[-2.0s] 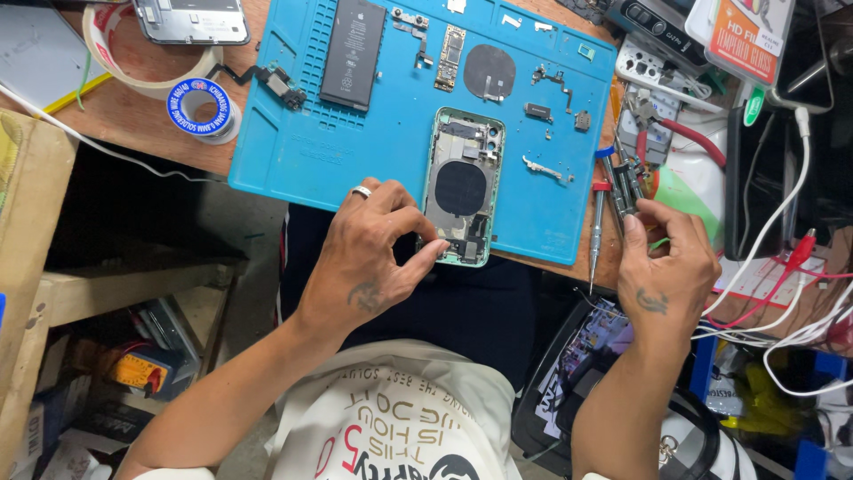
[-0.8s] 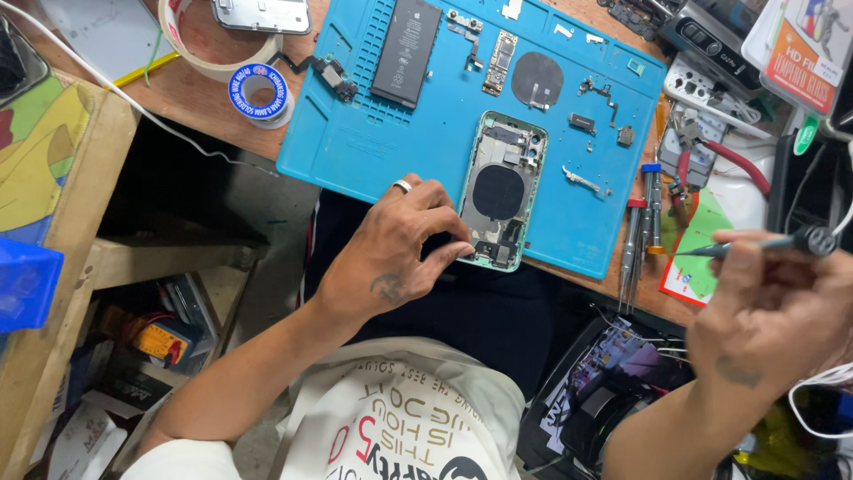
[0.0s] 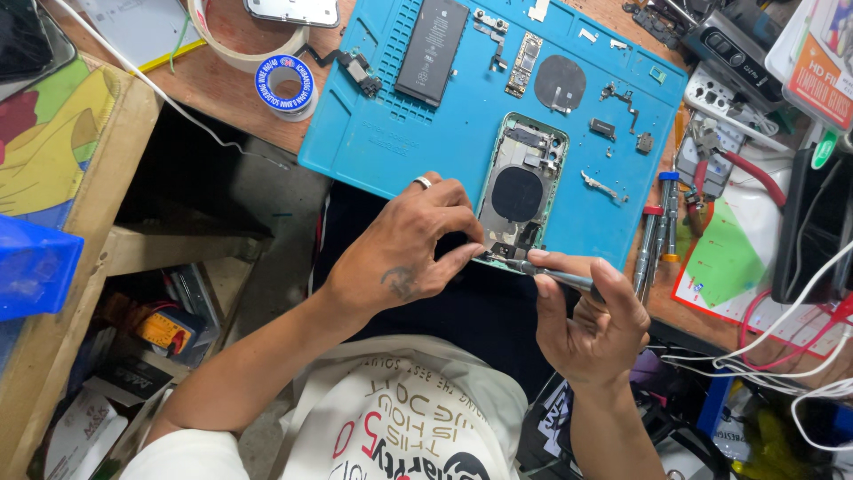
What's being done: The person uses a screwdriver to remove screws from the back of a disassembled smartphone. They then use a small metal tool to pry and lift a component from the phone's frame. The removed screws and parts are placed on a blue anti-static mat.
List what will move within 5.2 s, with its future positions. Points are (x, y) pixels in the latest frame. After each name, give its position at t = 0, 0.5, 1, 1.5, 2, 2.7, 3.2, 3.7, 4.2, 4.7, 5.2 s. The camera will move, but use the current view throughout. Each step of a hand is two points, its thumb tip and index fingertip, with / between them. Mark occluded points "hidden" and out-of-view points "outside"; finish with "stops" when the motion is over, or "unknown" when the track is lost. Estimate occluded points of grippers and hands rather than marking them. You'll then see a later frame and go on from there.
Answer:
green smartphone frame: (518, 192) (517, 193) (516, 193) (524, 228) (530, 226) (530, 224) (495, 238) (472, 228) (493, 215) (506, 218) (505, 214)
silver screwdriver with black cap: (553, 275) (543, 269) (516, 260) (524, 264) (596, 327) (521, 300) (514, 311) (526, 291) (532, 285) (611, 305) (647, 295)
left hand: (480, 254)/(476, 243) (482, 245)/(469, 242) (479, 245)/(467, 240) (480, 244)/(478, 239) (482, 242)/(478, 236) (479, 248)/(476, 237) (442, 250)/(435, 234) (447, 254)/(435, 254) (457, 239)/(447, 249) (468, 238)/(464, 241) (486, 294)/(481, 231)
right hand: (541, 280)/(605, 264) (530, 272)/(580, 257) (500, 260)/(535, 241) (505, 265)/(551, 251) (579, 324)/(610, 287) (511, 288)/(502, 295) (496, 307)/(488, 309) (509, 285)/(496, 283) (515, 276)/(500, 277) (589, 292)/(569, 294) (622, 284)/(646, 288)

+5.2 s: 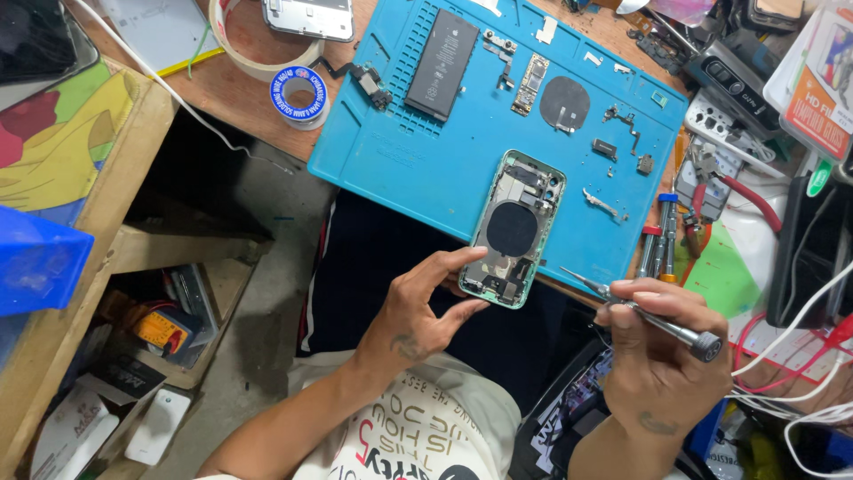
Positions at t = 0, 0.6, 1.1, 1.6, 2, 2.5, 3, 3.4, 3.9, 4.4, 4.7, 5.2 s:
green smartphone frame: (512, 229) (512, 220) (504, 223) (505, 295) (519, 289) (509, 270) (503, 225) (510, 211) stops
silver screwdriver with black cap: (650, 316) (585, 324) (623, 320) (641, 277) (595, 303) (692, 266) (662, 302) (579, 306) (531, 290) (531, 290) (520, 284) (505, 282)
left hand: (490, 308)/(488, 246) (491, 301)/(486, 238) (479, 293)/(477, 251) (432, 272)/(471, 241) (499, 219)/(522, 201) (435, 275)/(443, 233) (475, 286)/(452, 254) (486, 281)/(463, 236) (486, 287)/(469, 235) (470, 281)/(469, 231) stops
right hand: (625, 303)/(648, 308) (558, 317)/(655, 305) (601, 308)/(719, 301) (622, 295)/(630, 252) (575, 313)/(567, 304) (665, 259)/(654, 243) (680, 292)/(636, 265) (551, 301)/(611, 281) (502, 284)/(548, 260) (501, 284)/(546, 260) (490, 282)/(536, 250) (476, 283)/(506, 246)

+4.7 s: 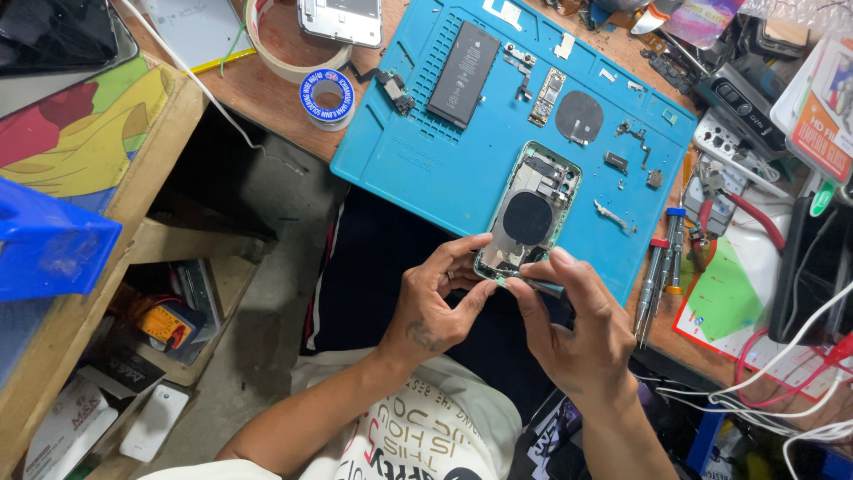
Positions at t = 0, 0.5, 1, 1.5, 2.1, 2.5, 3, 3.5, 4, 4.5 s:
silver screwdriver with black cap: (544, 285) (529, 283) (529, 279) (524, 279) (523, 288) (523, 286) stops
right hand: (511, 283)/(563, 251) (498, 283)/(534, 247) (507, 297)/(561, 242) (518, 288)/(544, 277) (509, 296)/(540, 288) (515, 296)/(544, 287) (524, 289)/(558, 276) (523, 288)/(558, 277) (522, 292)/(561, 276) (513, 295)/(551, 282)

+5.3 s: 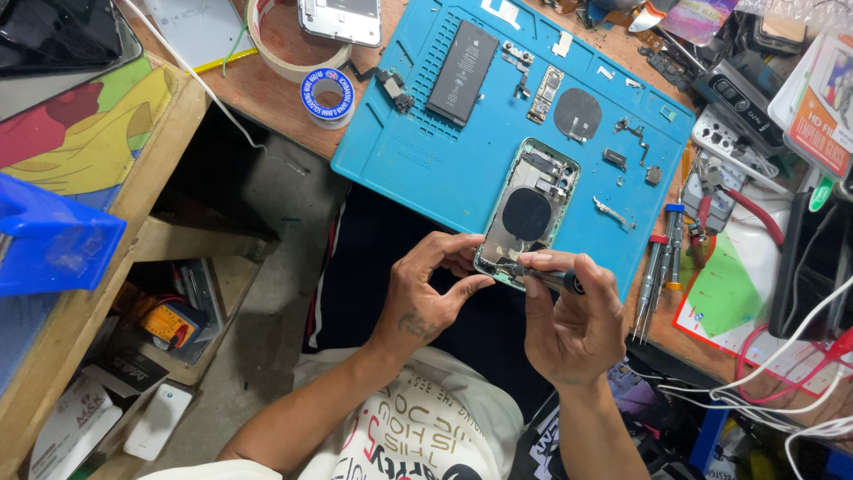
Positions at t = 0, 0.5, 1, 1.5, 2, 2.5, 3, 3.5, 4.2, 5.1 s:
silver screwdriver with black cap: (546, 276) (553, 277) (590, 255) (602, 254) (631, 266) (634, 267) (635, 265) (650, 272) (636, 278) (597, 292)
left hand: (492, 281)/(483, 236) (490, 280)/(479, 244) (497, 274)/(489, 244) (510, 263)/(508, 249) (519, 144)/(516, 143) (505, 143)/(511, 145) (507, 149)/(522, 140) (506, 239)/(510, 238) (507, 260)/(498, 256) (501, 284)/(502, 253)
right hand: (528, 280)/(582, 256) (541, 283)/(606, 257) (588, 258)/(662, 238) (600, 260)/(677, 238) (628, 267)/(702, 254) (636, 269)/(713, 256) (634, 266)/(714, 252) (646, 274)/(729, 256) (631, 282)/(707, 258) (579, 295)/(657, 281)

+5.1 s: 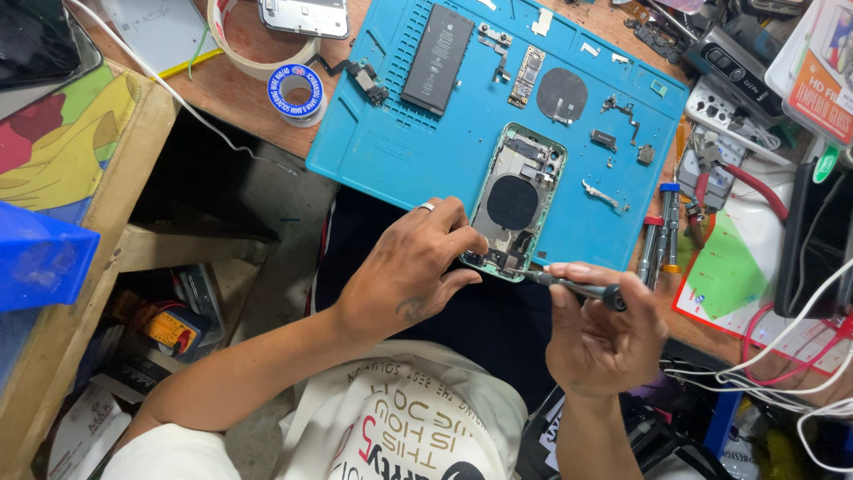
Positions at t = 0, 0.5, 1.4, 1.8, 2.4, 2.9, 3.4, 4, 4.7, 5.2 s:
silver screwdriver with black cap: (576, 287) (558, 287) (536, 290) (533, 283) (544, 290) (542, 293) (542, 288) (556, 282) (574, 280) (591, 281)
left hand: (479, 282)/(478, 250) (481, 287)/(497, 250) (481, 283)/(492, 239) (479, 282)/(491, 239) (480, 284)/(490, 246) (483, 284)/(489, 244) (484, 285)/(489, 245) (480, 284)/(491, 244) (497, 287)/(493, 252) (503, 275)/(499, 264)
right hand: (559, 289)/(635, 273) (535, 288)/(597, 277) (516, 286)/(564, 277) (516, 289)/(560, 269) (525, 293)/(575, 281) (531, 290)/(567, 278) (533, 299)/(573, 280) (547, 290)/(597, 265) (566, 284)/(637, 266) (577, 286)/(649, 273)

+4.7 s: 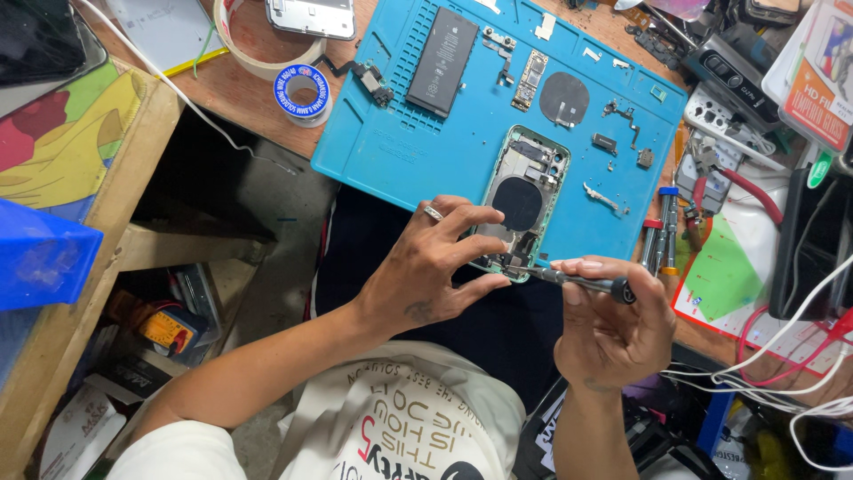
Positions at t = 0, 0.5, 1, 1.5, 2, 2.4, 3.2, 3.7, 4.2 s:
green smartphone frame: (518, 203) (518, 203) (522, 206) (522, 206) (522, 206) (522, 206) (545, 212) (585, 274) (587, 283)
silver screwdriver with black cap: (580, 280) (596, 281) (618, 290) (619, 291) (610, 291) (584, 315) (562, 314) (603, 365) (612, 368)
left hand: (502, 287)/(498, 252) (508, 276)/(505, 264) (490, 162)/(488, 155) (498, 160)/(496, 141) (492, 180)/(491, 170) (488, 203)/(486, 194) (491, 263)/(487, 256) (488, 150)/(524, 133) (480, 155)/(508, 151)
right hand: (571, 285)/(643, 266) (581, 286)/(654, 274) (605, 293)/(694, 285) (607, 295)/(685, 289) (608, 295)/(679, 283) (552, 298)/(565, 276) (542, 293)/(529, 289) (583, 345)/(571, 345) (590, 355)/(580, 348)

